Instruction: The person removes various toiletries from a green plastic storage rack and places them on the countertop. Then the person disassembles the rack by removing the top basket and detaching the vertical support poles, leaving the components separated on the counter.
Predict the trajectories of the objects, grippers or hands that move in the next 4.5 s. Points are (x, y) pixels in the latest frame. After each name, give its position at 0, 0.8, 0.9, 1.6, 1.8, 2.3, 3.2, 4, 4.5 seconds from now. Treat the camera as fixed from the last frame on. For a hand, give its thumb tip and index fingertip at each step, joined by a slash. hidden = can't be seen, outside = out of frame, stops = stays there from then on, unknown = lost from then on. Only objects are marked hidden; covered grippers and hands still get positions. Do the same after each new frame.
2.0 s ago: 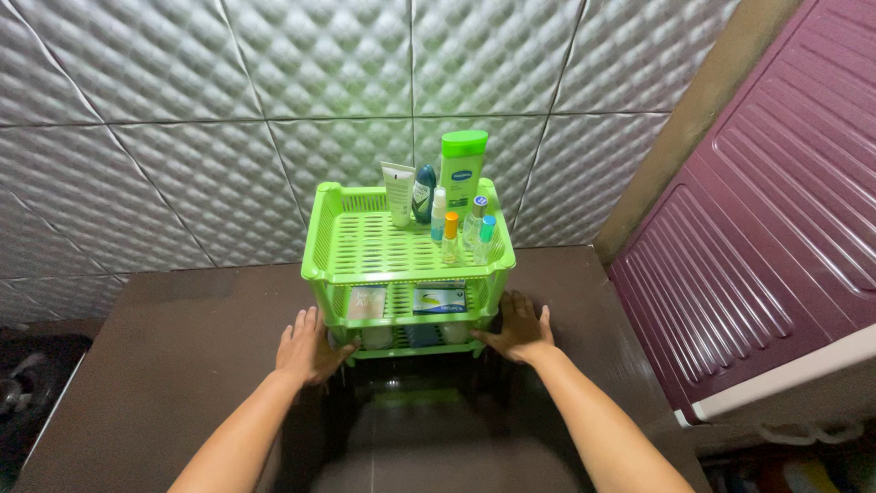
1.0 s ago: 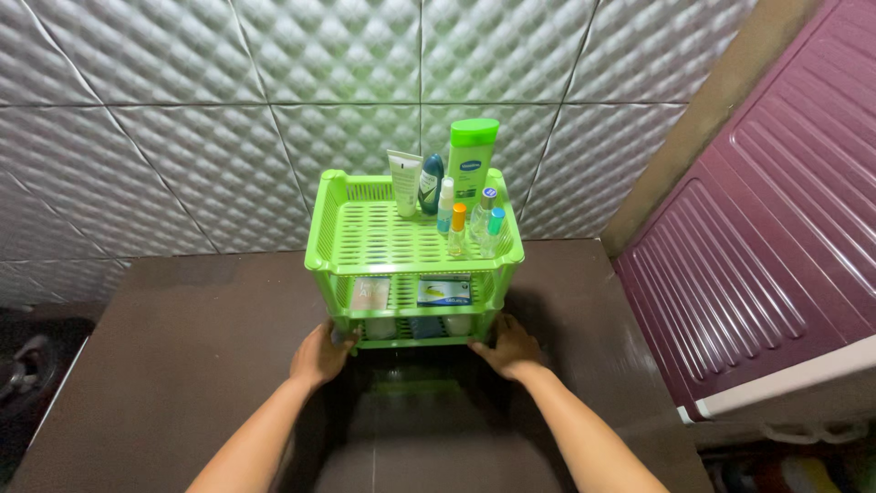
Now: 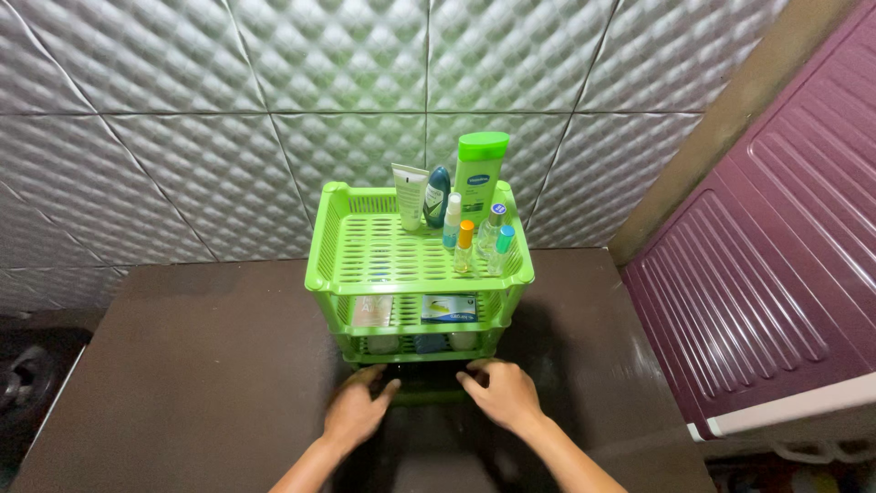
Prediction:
small clear bottle with teal cap: (501, 248) (498, 244) (499, 245) (538, 273) (524, 285) hidden hidden hidden hidden
clear glass bottle with purple-topped cap: (491, 230) (491, 230) (491, 230) (491, 230) (491, 230) (491, 230) (483, 225) (553, 262) (531, 285)
left hand: (395, 382)/(381, 365) (436, 303)/(421, 267) (436, 299)/(421, 269) (426, 296)/(416, 278) (424, 297)/(412, 278) (412, 295)/(399, 276) stops
right hand: (461, 377)/(471, 370) (487, 259)/(509, 242) (488, 256)/(510, 243) (527, 277)/(536, 273) (513, 285)/(519, 283) (506, 293)/(510, 283) (477, 246)/(487, 206) (544, 270)/(556, 253) (520, 289)/(530, 282)

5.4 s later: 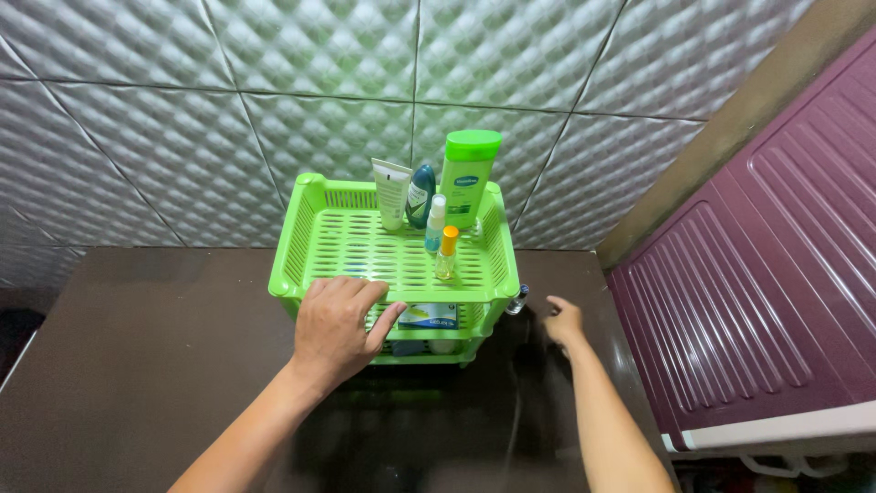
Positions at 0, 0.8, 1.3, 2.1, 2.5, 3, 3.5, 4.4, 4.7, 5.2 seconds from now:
green Vaseline lotion bottle: (467, 178) (465, 182) (595, 161) (524, 250) (522, 248) stops
small bottle with orange cap: (446, 253) (446, 253) (446, 253) (446, 253) (446, 253) (446, 253) (445, 253) (601, 245) (518, 311) (504, 316)
right hand: (544, 319)/(546, 296) (468, 188)/(466, 155) (604, 165)/(619, 146) (521, 260)/(528, 243) (518, 263)/(524, 240) (563, 243)/(567, 220) (440, 266)/(462, 229) (587, 248)/(595, 241) (507, 314)/(514, 308) (492, 306)/(496, 306)

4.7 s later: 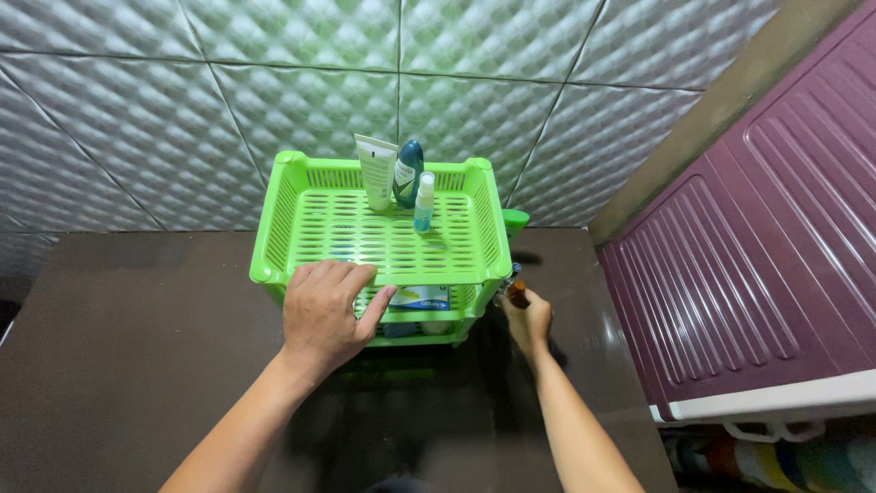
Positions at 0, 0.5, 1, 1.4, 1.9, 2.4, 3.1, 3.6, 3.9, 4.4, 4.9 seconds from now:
small blue spray bottle with white cap: (424, 201) (424, 201) (424, 201) (424, 201) (421, 207) (512, 161) (518, 297) (509, 292) stops
dark teal roll-on deodorant: (408, 173) (408, 173) (408, 173) (408, 173) (408, 173) (408, 173) (408, 173) (408, 173) (408, 173) (408, 173) (484, 116)
right hand: (501, 294)/(508, 288) (486, 286)/(490, 286) (486, 288)/(491, 284) (532, 291)/(539, 289) (417, 209)/(432, 167) (511, 167)/(545, 136) (516, 297)/(529, 284) (505, 298)/(518, 284) (536, 290)/(555, 281) (416, 184)/(422, 125) (494, 125)/(506, 100)

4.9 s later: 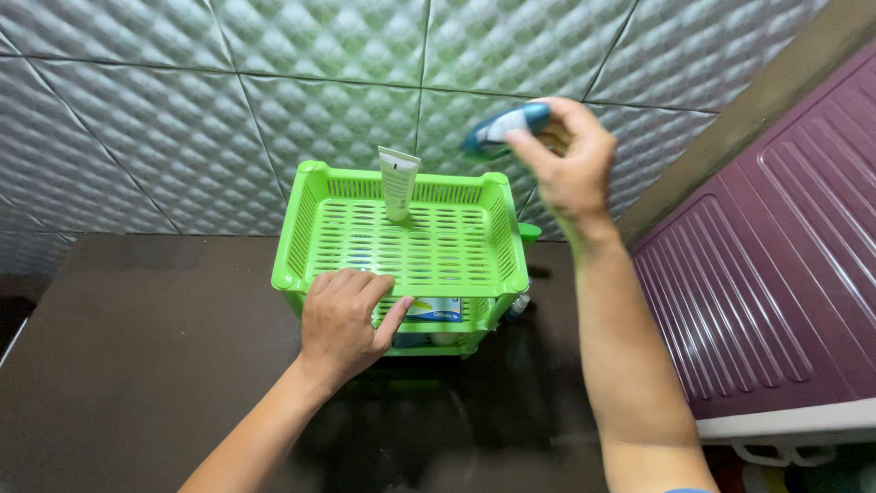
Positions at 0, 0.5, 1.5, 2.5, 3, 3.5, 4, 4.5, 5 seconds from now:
dark teal roll-on deodorant: (506, 129) (563, 253) (536, 264) stops
white squeeze tube: (397, 183) (397, 183) (397, 183) (398, 183) (643, 202) (551, 285) (542, 288) (543, 295) (543, 295)
right hand: (515, 138)/(528, 114) (562, 253)/(571, 237) (534, 276)/(536, 255) (402, 179)/(401, 161) (653, 209)/(660, 200) (554, 288)/(562, 279) (544, 296)/(552, 284) (559, 303)/(560, 297) (443, 301)/(432, 286)

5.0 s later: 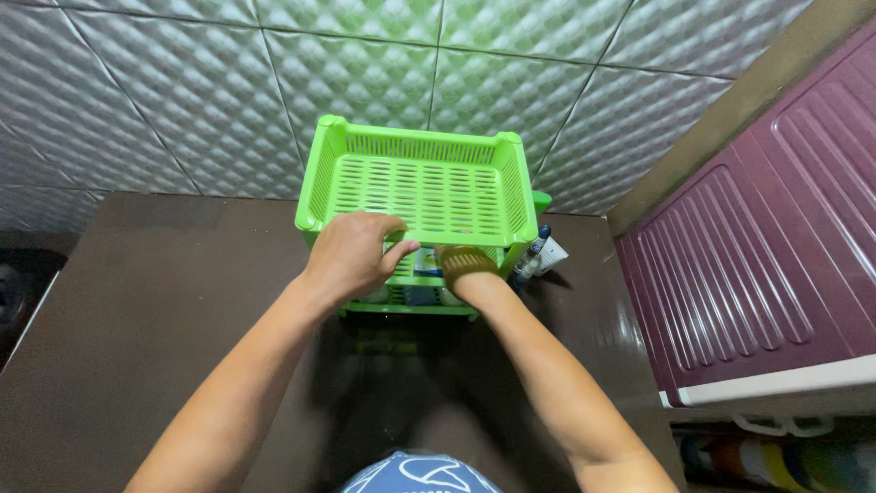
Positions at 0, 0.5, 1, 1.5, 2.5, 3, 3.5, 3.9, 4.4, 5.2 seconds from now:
blue and white soap box: (431, 263) (435, 263) (435, 260) (432, 279) (430, 295) (430, 295) (431, 291) (430, 290) (437, 295) (527, 313)
left hand: (417, 246)/(399, 234) (417, 245)/(402, 234) (416, 245)/(403, 235) (417, 244)/(406, 227) (412, 297)/(402, 270) (413, 297)/(404, 269) (414, 297)/(408, 270) (412, 299)/(407, 271) (420, 304)/(413, 276) (418, 284)/(413, 264)
right hand: (451, 264)/(441, 250) (441, 273)/(431, 228) (435, 260)/(439, 229) (447, 286)/(443, 260) (451, 301)/(460, 279) (454, 302)/(464, 275) (458, 301)/(474, 274) (456, 302)/(471, 274) (453, 308)/(470, 271) (537, 314)/(538, 303)

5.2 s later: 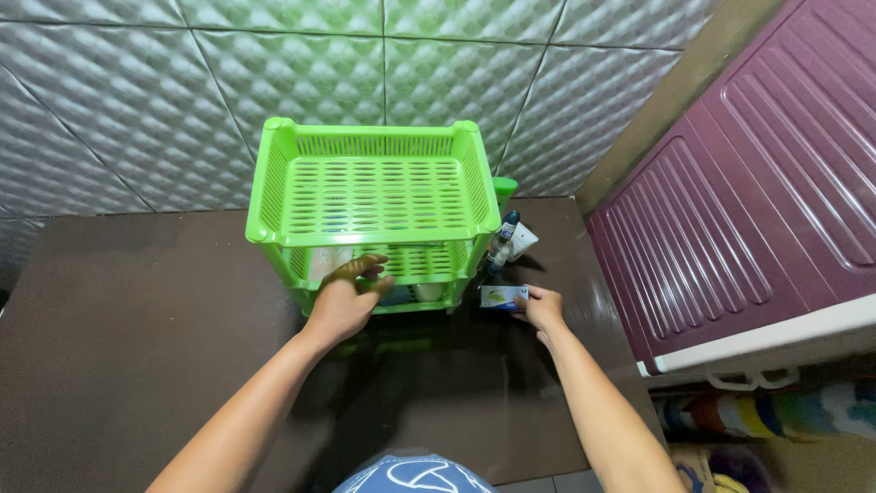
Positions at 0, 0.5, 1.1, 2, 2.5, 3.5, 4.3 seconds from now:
green soap box: hidden hidden hidden (424, 244) (409, 255) (498, 290) (505, 290)
left hand: (390, 281)/(384, 261) (391, 278)/(386, 260) (386, 280)/(380, 263) (370, 300)/(366, 272) stops
right hand: (515, 297)/(515, 287) (513, 291)/(519, 287) (444, 299)/(438, 281) (445, 209)/(447, 218) (414, 273)/(422, 250) (511, 303)/(502, 279) (415, 268)/(416, 245)

